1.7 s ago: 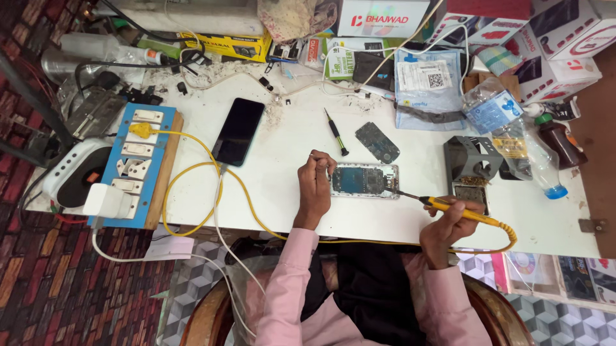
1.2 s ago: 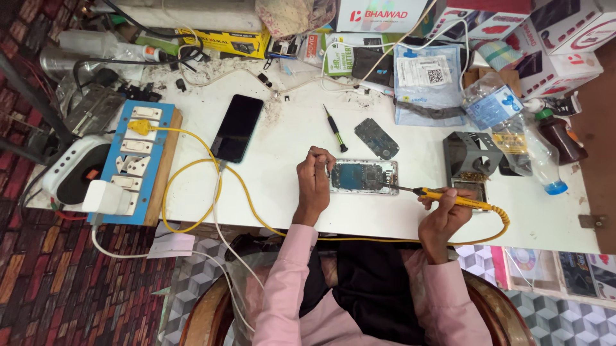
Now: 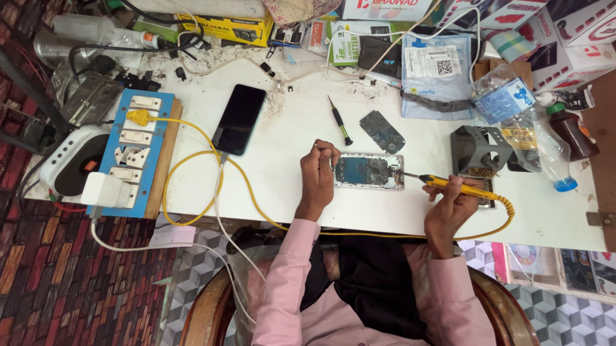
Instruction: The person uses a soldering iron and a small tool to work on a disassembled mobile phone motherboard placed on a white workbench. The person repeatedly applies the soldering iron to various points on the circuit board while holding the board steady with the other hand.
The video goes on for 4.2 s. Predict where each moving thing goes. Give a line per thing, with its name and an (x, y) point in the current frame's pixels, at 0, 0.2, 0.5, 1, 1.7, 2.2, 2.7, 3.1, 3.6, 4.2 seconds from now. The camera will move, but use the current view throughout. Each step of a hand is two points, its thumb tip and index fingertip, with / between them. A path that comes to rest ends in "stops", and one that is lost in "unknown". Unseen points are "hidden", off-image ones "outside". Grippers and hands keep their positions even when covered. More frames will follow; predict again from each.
yellow soldering iron: (441, 182) (441, 181) (442, 183) (444, 184) (445, 181) (445, 181) (456, 188) (462, 189) (459, 191) (464, 195)
right hand: (458, 178)/(453, 181) (457, 177)/(453, 180) (459, 176)/(454, 180) (460, 176)/(455, 180) (457, 175)/(451, 177) (454, 175)/(448, 179) (471, 185)/(465, 186) (473, 183)/(467, 185) (469, 183)/(461, 189) (473, 184)/(463, 192)

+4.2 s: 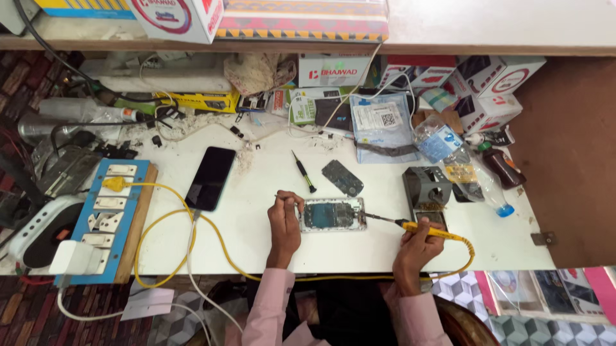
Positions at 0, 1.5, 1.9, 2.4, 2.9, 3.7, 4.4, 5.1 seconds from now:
metal tweezers: (289, 201) (321, 196) (319, 197) (321, 199) (318, 198) (320, 200) (318, 196) (308, 195)
left hand: (289, 194)/(297, 202) (319, 191)/(325, 191) (314, 190)/(321, 189) (314, 189)/(319, 189) (315, 191)/(321, 194) (318, 192)/(324, 201) (314, 192)/(321, 198) (304, 186)/(313, 187)

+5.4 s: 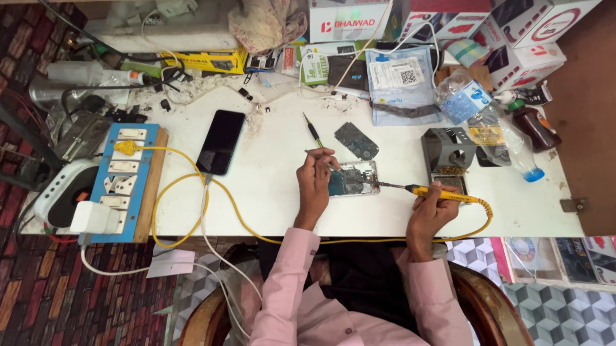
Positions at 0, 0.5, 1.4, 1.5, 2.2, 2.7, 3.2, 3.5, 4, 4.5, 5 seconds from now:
metal tweezers: (326, 161) (324, 162) (329, 166) (330, 166) (332, 169) (334, 169) (335, 169) stops
left hand: (323, 156)/(333, 155) (327, 155)/(329, 150) (329, 160)/(334, 161) (330, 159)/(336, 159) (334, 165)/(338, 169) (334, 165)/(339, 167) (333, 164)/(337, 166) (334, 164)/(338, 166) stops
right hand: (437, 183)/(435, 190) (437, 182)/(435, 190) (439, 180)/(435, 188) (434, 180)/(432, 186) (432, 183)/(430, 190) (440, 187)/(437, 192) (450, 188)/(445, 192) (446, 185)/(440, 190) (439, 182)/(436, 188) (438, 181)/(434, 188) (432, 180)/(428, 187)

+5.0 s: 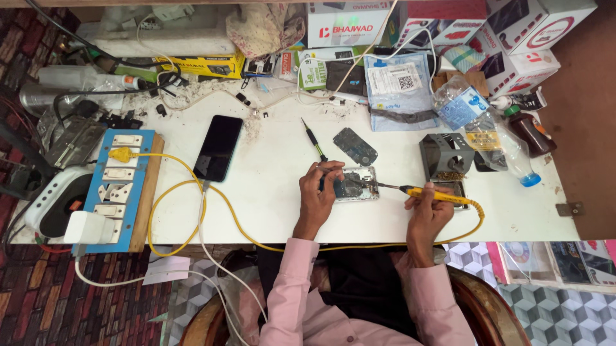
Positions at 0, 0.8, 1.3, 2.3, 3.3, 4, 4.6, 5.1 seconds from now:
yellow soldering iron: (424, 193) (424, 193) (428, 200) (420, 198) (442, 203) (440, 204) (425, 203) (426, 200)
disassembled white phone with exposed motherboard: (346, 185) (346, 185) (346, 185) (346, 185) (345, 189) (338, 201) (343, 198) (345, 193)
metal tweezers: (338, 175) (336, 173) (334, 172) (330, 169) (293, 185) (302, 172) (318, 166) (320, 173)
left hand: (337, 170)/(339, 172) (335, 168)/(336, 174) (336, 170)/(336, 176) (333, 167)/(339, 167) (308, 177)/(303, 190) (323, 183)/(305, 173) (340, 172)/(328, 170) (309, 159)/(328, 164)
right hand: (429, 183)/(426, 189) (433, 185)/(431, 191) (437, 189)/(433, 197) (420, 187)/(421, 194) (460, 194)/(452, 200) (460, 195)/(448, 201) (435, 190)/(433, 197) (437, 189)/(433, 197)

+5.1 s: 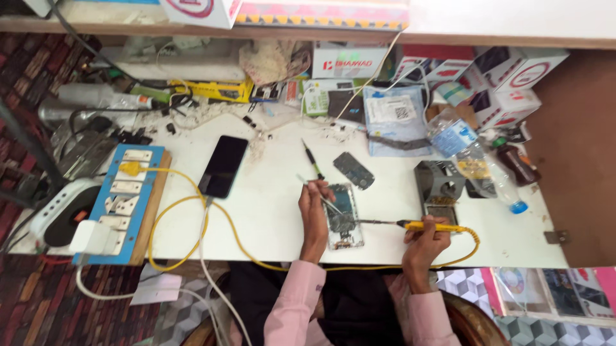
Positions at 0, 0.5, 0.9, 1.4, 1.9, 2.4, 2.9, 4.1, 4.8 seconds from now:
metal tweezers: (321, 197) (320, 203) (317, 200) (310, 206) (321, 203) (333, 202) hidden (317, 196) (321, 205)
left hand: (310, 183)/(328, 189) (302, 192)/(314, 189) (300, 189)/(307, 184) (298, 197)/(304, 191) (310, 191)/(327, 198) (333, 197)/(343, 192) (328, 202)/(333, 202) (313, 193)/(319, 192) (321, 199)/(326, 200)

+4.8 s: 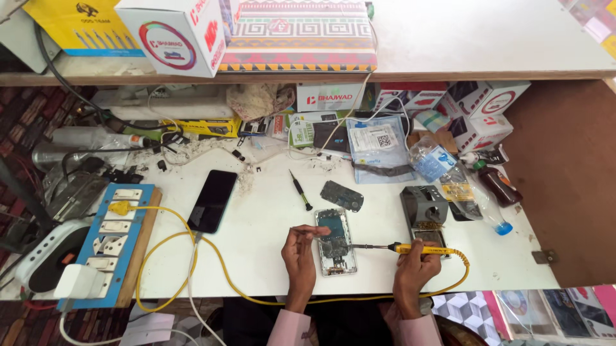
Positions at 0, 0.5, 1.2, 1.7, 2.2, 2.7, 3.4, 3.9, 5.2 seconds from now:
left hand: (312, 230)/(317, 230) (319, 237)/(322, 228) (314, 236)/(323, 235) (315, 237)/(325, 236) (318, 240)/(329, 242) (315, 240)/(326, 242) stops

